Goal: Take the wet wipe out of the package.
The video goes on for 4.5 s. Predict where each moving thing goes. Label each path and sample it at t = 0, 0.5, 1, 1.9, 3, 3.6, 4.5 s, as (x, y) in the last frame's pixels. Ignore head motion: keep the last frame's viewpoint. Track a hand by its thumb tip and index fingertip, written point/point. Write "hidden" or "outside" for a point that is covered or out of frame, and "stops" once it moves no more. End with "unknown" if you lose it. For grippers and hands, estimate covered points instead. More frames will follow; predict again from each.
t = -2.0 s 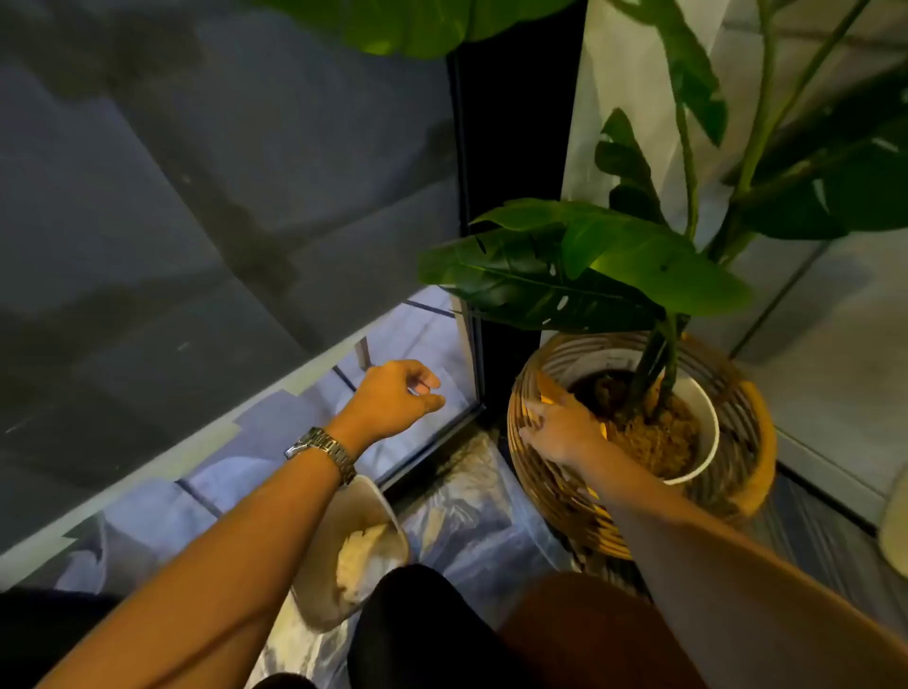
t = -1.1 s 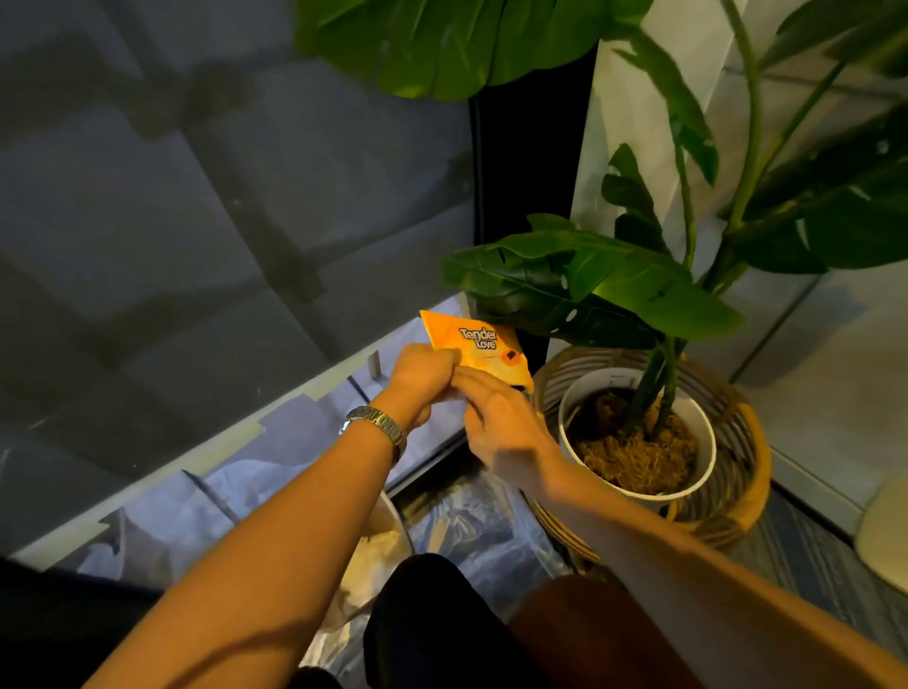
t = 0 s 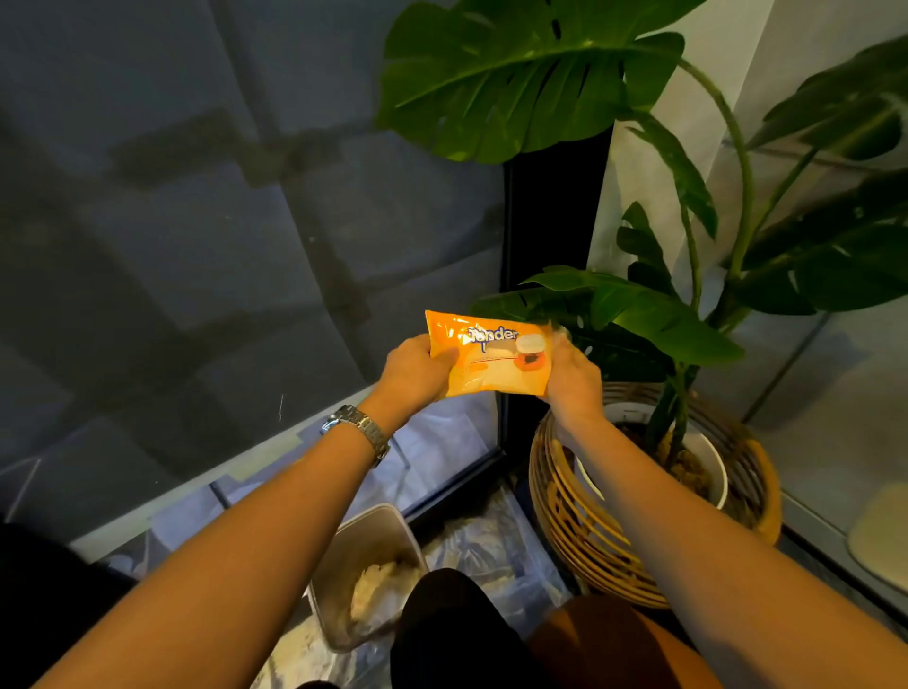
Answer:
left hand: (452, 350)/(448, 356) (489, 329)/(491, 340) (497, 330)/(490, 338) (505, 329)/(510, 326) (490, 335)/(481, 336) (505, 342)/(509, 341) (514, 341)/(515, 333)
right hand: (556, 331)/(532, 350) (542, 308)/(516, 321) (550, 305)/(528, 301) (558, 297)/(534, 291) (555, 316)/(532, 316) (553, 308)/(530, 316) (557, 301)/(536, 301)

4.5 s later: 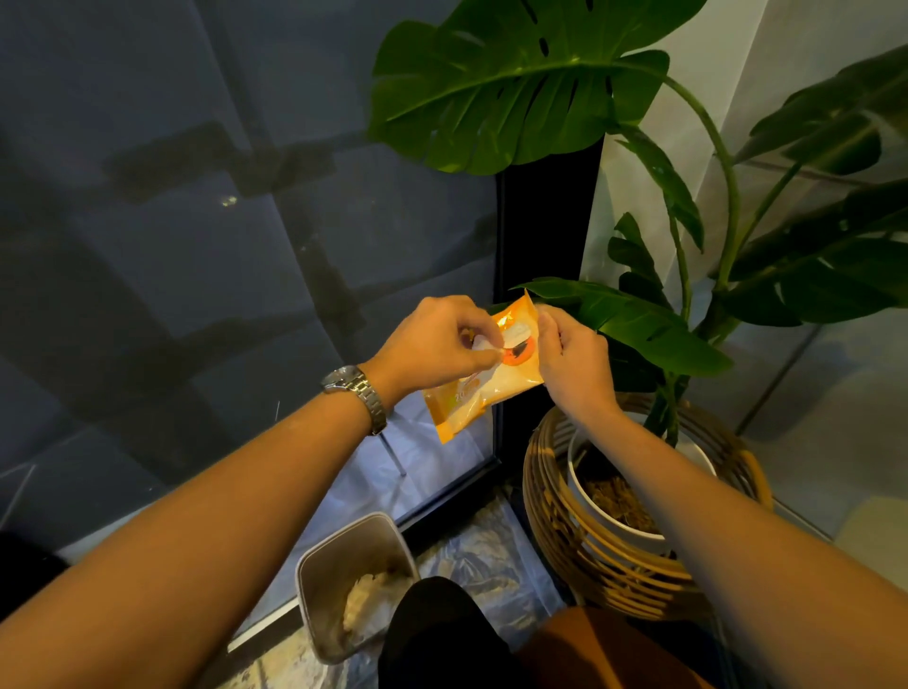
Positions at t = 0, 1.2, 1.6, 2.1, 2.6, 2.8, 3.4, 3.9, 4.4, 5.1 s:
orange wet wipe package: (488, 372) (506, 381) (505, 380) (511, 377) (503, 386) (503, 387) (504, 377) (499, 368) (503, 368) (509, 376)
white wet wipe: hidden hidden hidden (505, 350) (500, 369) (500, 372) (506, 330) (497, 327) (503, 327) (510, 337)
left hand: (502, 353)/(503, 345) (496, 355)/(496, 357) (501, 333)/(494, 334) (490, 326)/(489, 331) (511, 337)/(509, 337) (511, 350)/(510, 345) (496, 285)/(504, 294) (487, 281)/(493, 293) (495, 299)/(504, 307) (508, 297)/(519, 306)
right hand: (545, 313)/(525, 312) (562, 325)/(543, 321) (564, 338)/(551, 328) (571, 332)/(556, 322) (556, 335)/(545, 322) (554, 335)/(543, 320) (553, 343)/(546, 333) (524, 316)/(516, 335) (502, 338)/(522, 342) (507, 352)/(531, 359)

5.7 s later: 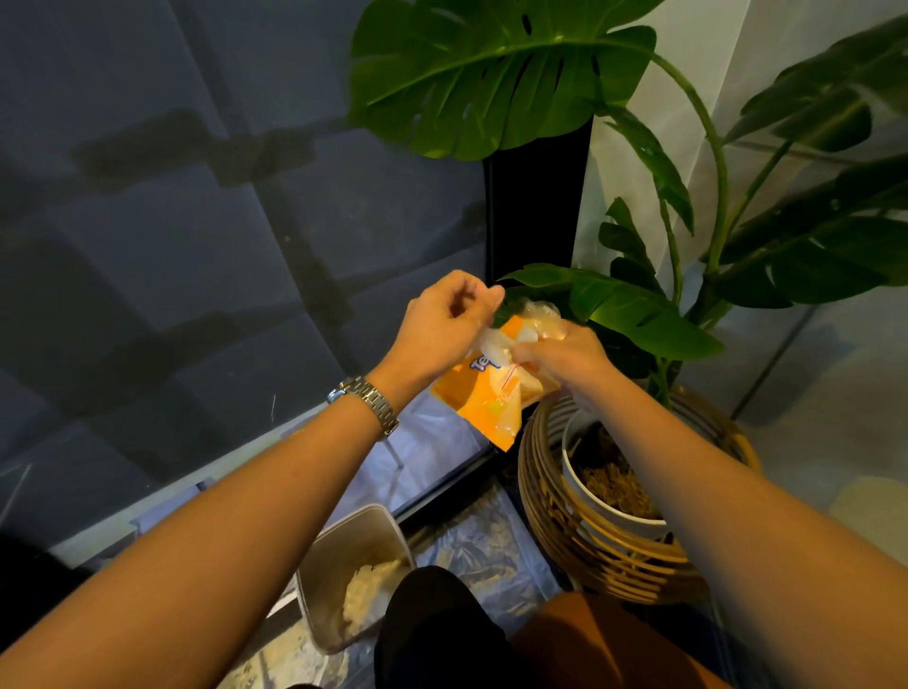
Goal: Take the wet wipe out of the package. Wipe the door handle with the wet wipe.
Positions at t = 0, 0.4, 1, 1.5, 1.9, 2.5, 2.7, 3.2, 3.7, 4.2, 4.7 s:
orange wet wipe package: (494, 385) (495, 375) (510, 391) (497, 361) (496, 354) (501, 373) (505, 381) (559, 431) (563, 466) (568, 420) hidden
white wet wipe: (492, 344) (489, 337) (520, 277) (421, 387) (417, 387) (425, 403) (437, 407) (456, 426) (479, 436) (488, 411) (370, 353)
left hand: (500, 291)/(495, 303) (476, 323)/(474, 344) (489, 210)/(498, 247) (489, 323)/(466, 353) (474, 338)/(469, 336) (497, 369)/(468, 366) (486, 378)/(473, 365) (463, 391)/(468, 402) (489, 402)/(493, 408) (489, 381)/(482, 381) (357, 307)/(359, 313)
right hand: (503, 354)/(522, 339) (493, 344)/(510, 339) (507, 374)/(534, 366) (518, 327)/(533, 335) (538, 331)/(519, 336) (507, 366)/(520, 357) (522, 372)/(529, 368) (573, 434)/(581, 434) (575, 485)/(598, 485) (544, 423)/(549, 436) (382, 345)/(382, 352)

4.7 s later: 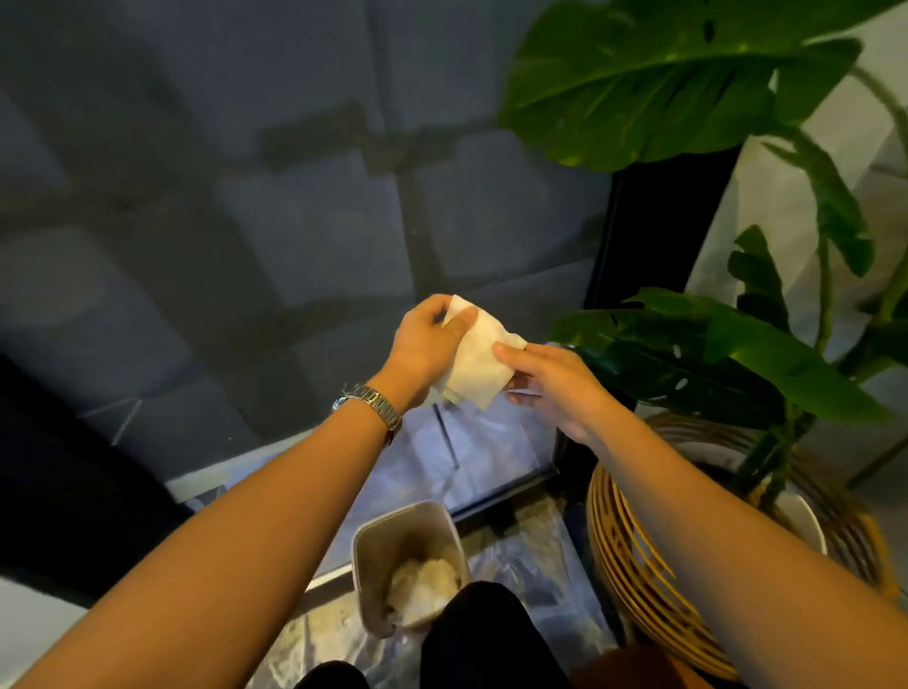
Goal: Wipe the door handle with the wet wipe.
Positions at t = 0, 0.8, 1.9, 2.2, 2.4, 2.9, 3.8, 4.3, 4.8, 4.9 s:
white wet wipe: (477, 354) (241, 376) (77, 389) outside outside outside outside outside outside outside
left hand: (471, 306)/(471, 313) (226, 318)/(228, 326) (93, 338)/(101, 368) outside outside outside outside outside outside outside
right hand: (490, 348)/(489, 355) (227, 318)/(230, 331) (111, 321)/(95, 340) outside/(6, 292) outside outside outside outside outside outside

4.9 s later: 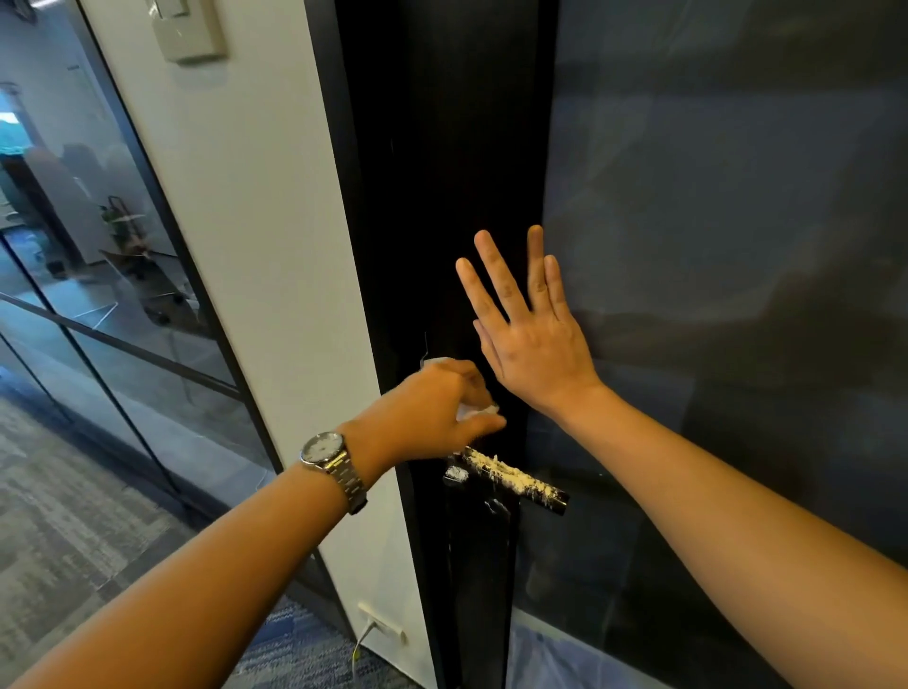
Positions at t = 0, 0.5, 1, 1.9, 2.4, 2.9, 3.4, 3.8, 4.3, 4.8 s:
white wet wipe: (474, 412) (486, 420) (467, 397) (465, 404) (457, 419) (460, 416) (470, 421) (451, 395) (463, 401) (431, 379)
left hand: (502, 403)/(499, 395) (499, 405)/(504, 404) (462, 374)/(468, 373) (460, 383)/(459, 385) (453, 392)/(458, 391) (455, 392)/(460, 390) (467, 399)/(474, 397) (447, 372)/(451, 374) (462, 382)/(465, 375) (491, 411)/(499, 410)

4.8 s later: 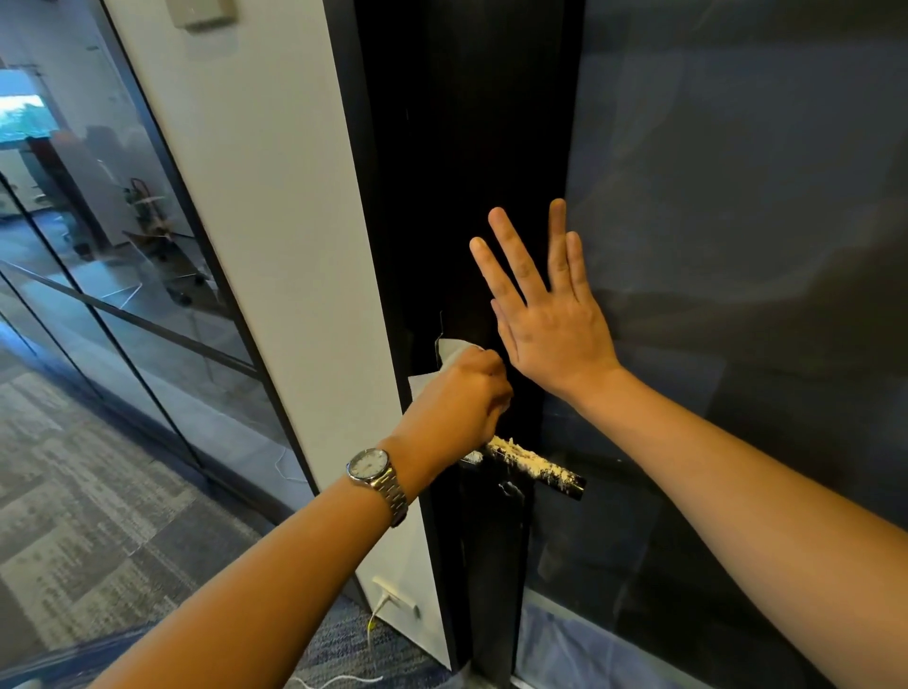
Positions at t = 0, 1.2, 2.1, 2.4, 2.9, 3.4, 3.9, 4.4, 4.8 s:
white wet wipe: (447, 361) (502, 404) (469, 386) (447, 423) (433, 440) (454, 455) (499, 478) (550, 496) (582, 513)
left hand: (508, 394)/(516, 393) (505, 381)/(510, 383) (466, 365)/(466, 365) (465, 377)/(470, 375) (473, 405)/(477, 399) (487, 425)/(507, 427) (531, 458)/(549, 456) (579, 462)/(572, 474) (603, 484)/(583, 498)

